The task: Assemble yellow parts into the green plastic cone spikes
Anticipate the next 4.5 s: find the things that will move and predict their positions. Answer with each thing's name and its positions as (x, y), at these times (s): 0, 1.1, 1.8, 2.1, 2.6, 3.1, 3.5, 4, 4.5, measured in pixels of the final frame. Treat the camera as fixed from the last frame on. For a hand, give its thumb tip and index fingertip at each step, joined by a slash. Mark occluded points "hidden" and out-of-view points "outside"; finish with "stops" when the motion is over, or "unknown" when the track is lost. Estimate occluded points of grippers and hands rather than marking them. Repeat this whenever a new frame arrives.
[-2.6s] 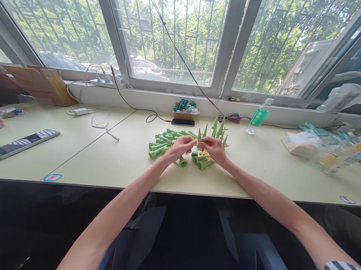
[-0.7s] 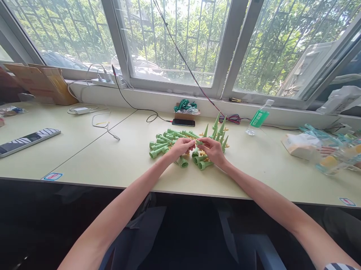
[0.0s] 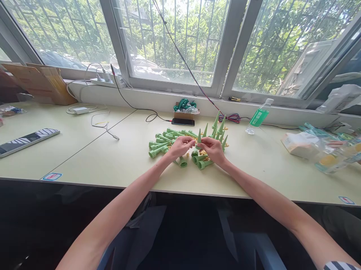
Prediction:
left hand: (197, 141)/(194, 147) (199, 142)/(198, 145) (199, 142)/(201, 141) stops
right hand: (198, 145)/(199, 144) (200, 140)/(199, 144) (198, 143)/(202, 134) (198, 144)/(203, 135) (198, 144)/(205, 140) (199, 144)/(204, 139) (199, 144)/(204, 140) (199, 144)/(205, 140) (205, 137)/(204, 136)

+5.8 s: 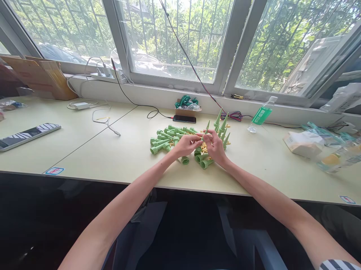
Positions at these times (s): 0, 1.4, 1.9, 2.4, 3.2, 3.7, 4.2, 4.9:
green plastic cone spike: (204, 138) (190, 134) stops
left hand: (203, 141)/(204, 144) (192, 138)/(190, 138) (193, 137)/(190, 140) (196, 134)/(190, 141) stops
right hand: (204, 136)/(203, 133) (191, 152)/(191, 157) (191, 151)/(190, 156) (191, 151)/(190, 155) (192, 150)/(190, 156) (193, 150)/(192, 156) stops

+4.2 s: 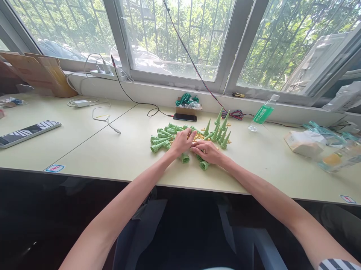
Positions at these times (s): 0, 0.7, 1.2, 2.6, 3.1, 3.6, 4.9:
small yellow plastic peg: hidden hidden hidden hidden hidden (189, 152) (200, 136)
left hand: (196, 132)/(189, 139) (197, 132)/(189, 139) (197, 132)/(190, 139) (196, 133)/(189, 140) (196, 134)/(188, 140) (195, 137)/(189, 141) (195, 140)/(191, 140)
right hand: (192, 149)/(192, 155) (192, 148)/(193, 155) (194, 148)/(195, 153) (194, 152)/(193, 152) (192, 150)/(190, 150) (194, 154)/(189, 153) (202, 137)/(200, 137)

